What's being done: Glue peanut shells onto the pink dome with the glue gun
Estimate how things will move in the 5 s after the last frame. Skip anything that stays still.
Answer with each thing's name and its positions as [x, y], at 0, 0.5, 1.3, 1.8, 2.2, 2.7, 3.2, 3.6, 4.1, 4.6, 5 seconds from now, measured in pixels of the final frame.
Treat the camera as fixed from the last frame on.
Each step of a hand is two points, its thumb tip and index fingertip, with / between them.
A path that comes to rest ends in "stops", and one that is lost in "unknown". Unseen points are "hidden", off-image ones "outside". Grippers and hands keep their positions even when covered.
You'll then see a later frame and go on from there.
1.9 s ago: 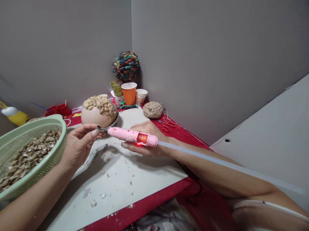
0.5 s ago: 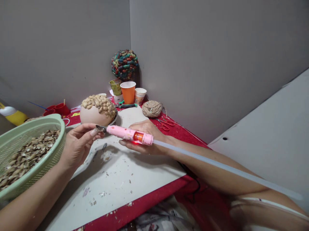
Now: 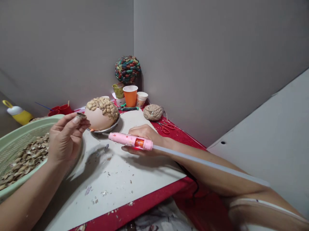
pink hot glue gun: [130, 141] [118, 148] [121, 146] stops
peanut shell: [82, 116] [72, 112] [94, 109] [95, 109] [96, 109] [96, 109] [95, 109] hidden hidden hidden hidden
left hand: [83, 118]/[78, 115] [73, 113]/[68, 112] [96, 114]/[97, 112] [97, 113]/[96, 113] [99, 112]/[97, 113] [98, 112]/[98, 111] [98, 113]/[96, 113] [99, 111]/[98, 115] [105, 132]/[103, 117] [109, 132]/[102, 111] [109, 132]/[102, 110]
right hand: [121, 148]/[130, 147] [124, 158]/[125, 146] [97, 100]/[95, 99] [97, 101]/[94, 100] stops

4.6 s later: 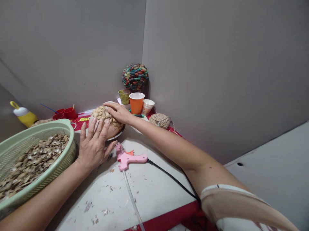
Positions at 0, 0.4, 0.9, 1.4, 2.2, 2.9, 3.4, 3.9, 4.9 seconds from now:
pink hot glue gun: [125, 157] [125, 157] [125, 157] [123, 158] [143, 157] [120, 121] [114, 127] [116, 133] [117, 135]
left hand: [114, 141]/[109, 120] [114, 141]/[109, 119] [109, 145]/[105, 125] [104, 156]/[101, 140] [99, 148]/[96, 133] [106, 156]/[113, 145] [108, 160]/[118, 154] [94, 146]/[84, 136] [70, 139]/[67, 122]
right hand: [104, 108]/[100, 106] [104, 108]/[100, 107] [105, 107]/[102, 103] [133, 163]/[131, 152] [150, 166]/[144, 157] [107, 127]/[115, 132] [103, 137]/[109, 147] [101, 141]/[107, 146] [101, 143]/[107, 147]

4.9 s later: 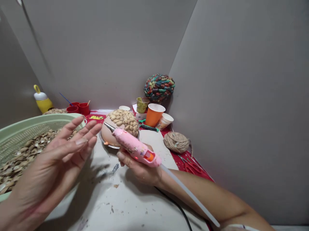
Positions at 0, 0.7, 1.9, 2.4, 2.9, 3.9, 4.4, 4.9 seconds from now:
pink hot glue gun: [136, 148] [132, 153] [133, 141] [140, 137] [136, 140] [133, 141] [135, 142] [150, 128]
left hand: [86, 140]/[87, 120] [115, 155]/[114, 155] [116, 151]/[116, 152] [113, 149]/[114, 156] [115, 153]/[113, 157] [107, 173]/[111, 183] [107, 176]/[114, 186] [113, 172]/[118, 175]
right hand: [117, 152]/[122, 158] [114, 162]/[116, 172] [118, 150]/[113, 152] [123, 143]/[117, 142] [119, 147]/[114, 145] [122, 149]/[112, 147] [124, 150]/[113, 148] [142, 134]/[132, 131]

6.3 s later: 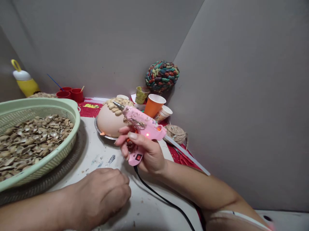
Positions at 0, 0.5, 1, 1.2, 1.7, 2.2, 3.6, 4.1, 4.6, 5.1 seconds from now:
pink hot glue gun: [143, 124] [145, 134] [130, 155] [127, 153] [136, 139] [142, 145] [151, 151] [144, 153] [141, 146] [135, 142]
left hand: [123, 199]/[126, 209] [119, 212]/[109, 220] [92, 185]/[98, 182] [100, 180]/[105, 177] [106, 199]/[116, 153] [94, 166]/[99, 159] outside outside/[53, 230] [18, 213]/[9, 220] [23, 130]/[31, 126]
right hand: [129, 133]/[121, 132] [125, 146]/[119, 142] [105, 177]/[104, 171] [104, 170]/[108, 175] [118, 147]/[124, 160] [121, 163]/[124, 176] [118, 174]/[122, 180] [115, 170]/[117, 176] [115, 163]/[116, 171] [110, 151]/[117, 164]

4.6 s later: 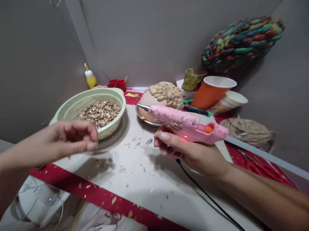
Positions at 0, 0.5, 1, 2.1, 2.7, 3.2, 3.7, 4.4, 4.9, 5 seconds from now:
pink hot glue gun: [186, 124] [179, 121] [175, 124] [168, 128] [165, 127] [164, 128] [160, 129] [159, 130] [158, 130] [155, 130]
left hand: [101, 145]/[95, 149] [92, 108]/[95, 106] [90, 100]/[93, 96] [97, 99]/[98, 98] [100, 113]/[99, 113] [101, 104]/[102, 105] [107, 108]/[113, 108] [109, 103]/[109, 103] stops
right hand: [158, 132]/[156, 143] [153, 125]/[157, 139] [149, 128]/[160, 143] [146, 133]/[158, 145] [145, 132]/[156, 144] [145, 132]/[154, 144] [142, 134]/[150, 143] [141, 135]/[149, 142] [142, 136]/[149, 142] [143, 136]/[147, 141]

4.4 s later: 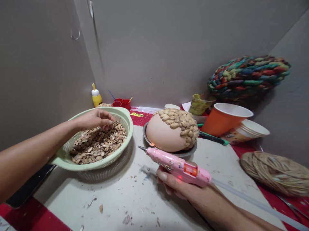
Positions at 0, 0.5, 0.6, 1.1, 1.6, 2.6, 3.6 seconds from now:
pink hot glue gun: [178, 167] [177, 166] [171, 166] [168, 165] [217, 155] [199, 162] [194, 165]
peanut shell: [111, 123] [113, 124] [113, 123] [113, 118] [143, 130] hidden hidden
left hand: [116, 125]/[115, 124] [117, 125]/[113, 126] [117, 125]/[113, 126] [117, 120]/[112, 123] [145, 131]/[141, 129] [108, 140]/[109, 135] [95, 121]/[97, 115]
right hand: [155, 172]/[166, 183] [156, 172]/[165, 183] [157, 173]/[162, 180] [156, 173]/[151, 171] [185, 155]/[177, 164] [171, 163]/[163, 163] [167, 165]/[162, 168]

